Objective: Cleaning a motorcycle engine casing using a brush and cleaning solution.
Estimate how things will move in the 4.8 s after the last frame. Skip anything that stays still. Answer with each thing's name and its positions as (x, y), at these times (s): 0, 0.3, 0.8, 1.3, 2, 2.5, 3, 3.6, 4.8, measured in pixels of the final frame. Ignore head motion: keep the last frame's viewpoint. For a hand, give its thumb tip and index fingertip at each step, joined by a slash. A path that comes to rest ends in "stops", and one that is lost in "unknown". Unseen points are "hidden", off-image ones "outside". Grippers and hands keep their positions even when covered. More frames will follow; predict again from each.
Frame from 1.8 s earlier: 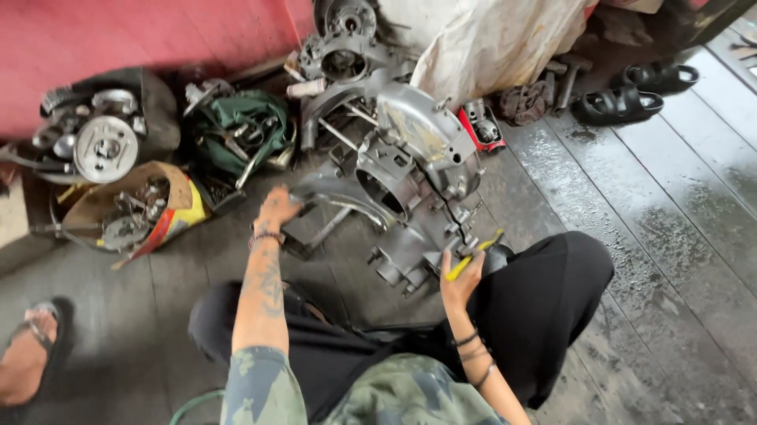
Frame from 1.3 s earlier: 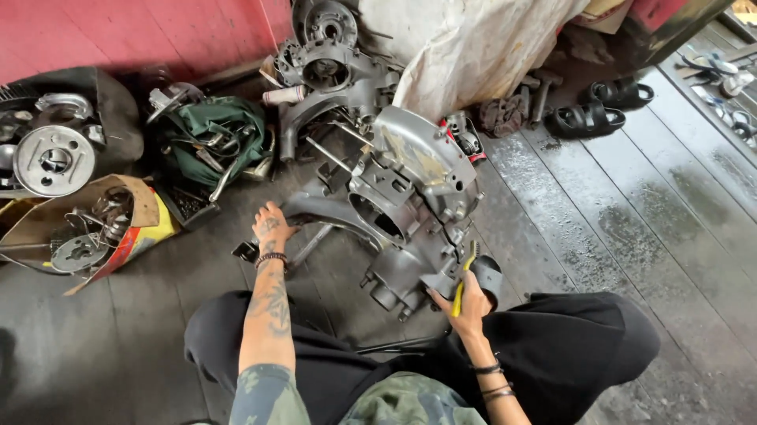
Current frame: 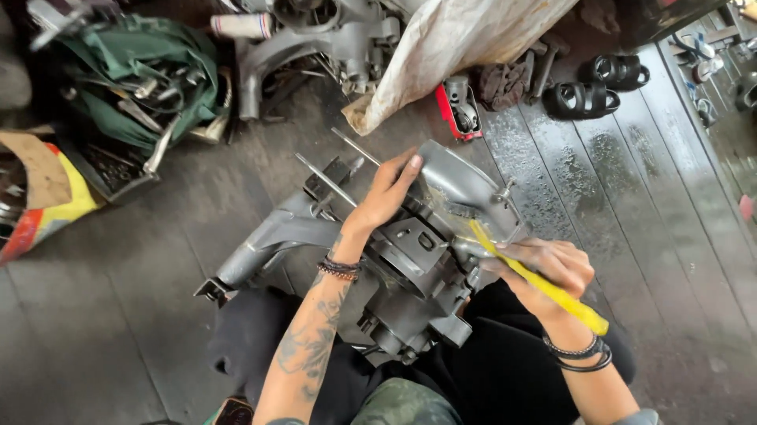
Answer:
grey metal engine casing: (408, 246) (412, 233) (418, 219) (412, 231) stops
yellow-handled wire brush: (520, 269) (516, 264) (514, 247) (495, 247) (487, 237) (498, 244) (534, 237) (542, 264) (518, 224)
left hand: (417, 159)/(431, 152) (424, 163)/(426, 141) (431, 187)/(419, 139) (446, 204)/(417, 138) (424, 173)/(425, 145) (423, 175)/(422, 144) (420, 182)/(422, 139) (423, 181)/(423, 144) (428, 195)/(427, 138)
right hand: (483, 252)/(499, 251) (479, 245)/(494, 244) (480, 230)/(499, 237) (468, 254)/(470, 237) (474, 218)/(460, 230) (482, 231)/(470, 227) (503, 227)/(528, 213) (523, 257)/(533, 242) (498, 213)/(504, 203)

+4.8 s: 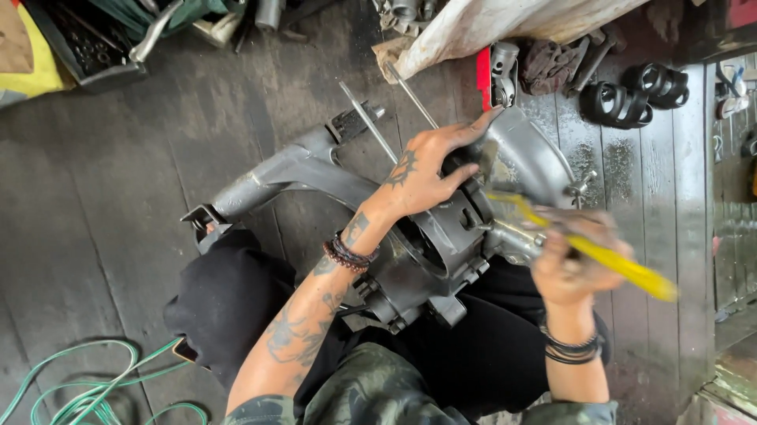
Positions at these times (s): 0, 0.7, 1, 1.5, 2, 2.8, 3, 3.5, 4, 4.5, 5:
grey metal engine casing: (445, 217) (443, 217) (446, 219) (447, 218) (446, 217) (464, 220) (466, 220) (464, 225) (458, 225) (441, 218) (440, 223)
yellow-handled wire brush: (574, 240) (600, 226) (596, 228) (602, 228) (597, 262) (598, 325) (583, 305) (681, 302) (510, 280) (510, 341) (510, 341)
left hand: (470, 176)/(494, 108) (466, 175)/(495, 106) (460, 180)/(494, 106) (463, 182)/(499, 108) (464, 179)/(493, 108) (469, 174)/(492, 115) (468, 175)/(491, 117) (485, 165)/(496, 110) (462, 188)/(462, 211) (465, 200)/(445, 145) (469, 192)/(446, 137)
right hand: (554, 222)/(565, 212) (587, 208)/(600, 196) (568, 201)/(572, 191) (572, 208)/(582, 198) (563, 234)/(576, 232) (568, 287)/(577, 296) (564, 280)/(570, 280) (661, 286)/(666, 280) (478, 279)/(477, 260) (562, 260)/(617, 220) (533, 208)/(548, 183)

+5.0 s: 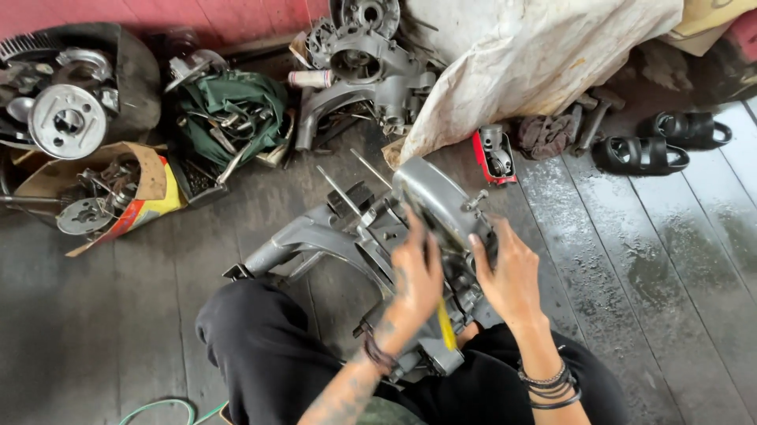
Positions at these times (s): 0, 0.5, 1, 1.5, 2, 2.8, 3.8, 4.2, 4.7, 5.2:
grey metal engine casing: (408, 254) (404, 251) (400, 248) (399, 247) (400, 248) (401, 248) (397, 246) (397, 241) (393, 243) (385, 243)
yellow-handled wire brush: (442, 314) (442, 314) (442, 314) (442, 314) (442, 314) (442, 314) (442, 314) (442, 314) (442, 314) (435, 267)
left hand: (424, 229)/(401, 195) (420, 226)/(397, 190) (419, 226)/(396, 190) (423, 226)/(403, 193) (420, 220)/(398, 184) (426, 226)/(411, 188) (432, 219)/(422, 181) (450, 242)/(448, 203) (427, 218)/(411, 193) (433, 220)/(404, 195)
right hand: (473, 232)/(486, 215) (472, 233)/(486, 212) (473, 231)/(488, 212) (473, 231)/(491, 213) (475, 233)/(491, 213) (473, 234)/(490, 211) (476, 234)/(492, 213) (475, 232)/(490, 211) (463, 235)/(482, 207) (431, 272)/(429, 256)

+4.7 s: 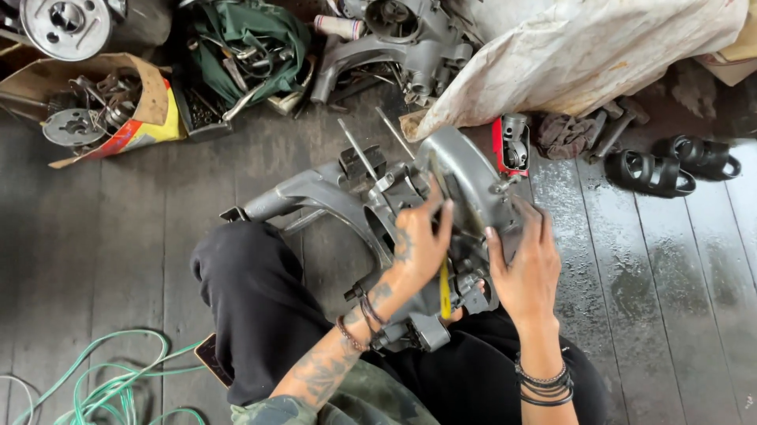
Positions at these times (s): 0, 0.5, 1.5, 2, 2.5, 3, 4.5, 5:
grey metal engine casing: (414, 224) (405, 223) (422, 225) (420, 219) (426, 219) (424, 215) (421, 209) (430, 217)
yellow-handled wire brush: (445, 281) (454, 254) (452, 224) (464, 227) (446, 247) (455, 236) (458, 236) (462, 238)
left hand: (455, 204)/(441, 175) (463, 207)/(431, 176) (451, 144)/(462, 149) (455, 149)/(457, 166) (457, 148)/(453, 162) (457, 149)/(448, 169) (450, 148)/(454, 153) (463, 156)/(458, 136)
right hand: (488, 227)/(513, 202) (449, 259)/(450, 243) (486, 225)/(481, 215) (492, 241)/(498, 229) (468, 290)/(472, 272) (476, 278)/(480, 260) (481, 271)/(481, 276) (491, 280)/(500, 263)

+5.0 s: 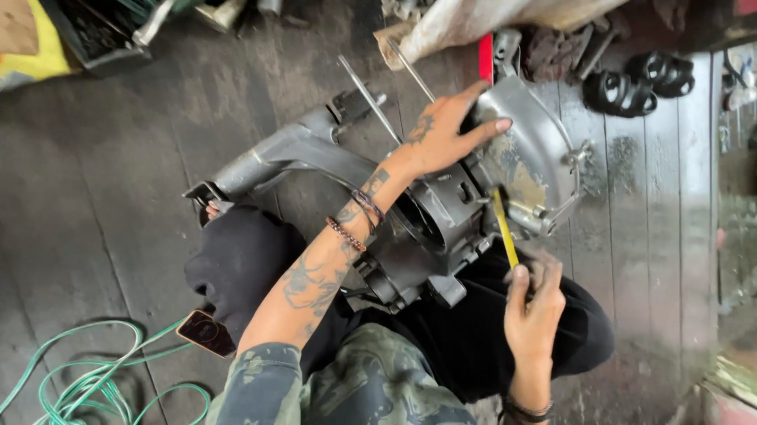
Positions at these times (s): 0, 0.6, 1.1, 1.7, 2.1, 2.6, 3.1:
yellow-handled wire brush: (509, 242) (513, 222) (502, 224) (497, 220) (505, 228) (517, 233) (503, 224)
right hand: (520, 270)/(531, 250) (528, 254)/(523, 239) (506, 247)/(513, 233) (498, 242)/(505, 245) (501, 247)/(508, 251) (509, 252)/(515, 262) (504, 242)/(504, 248)

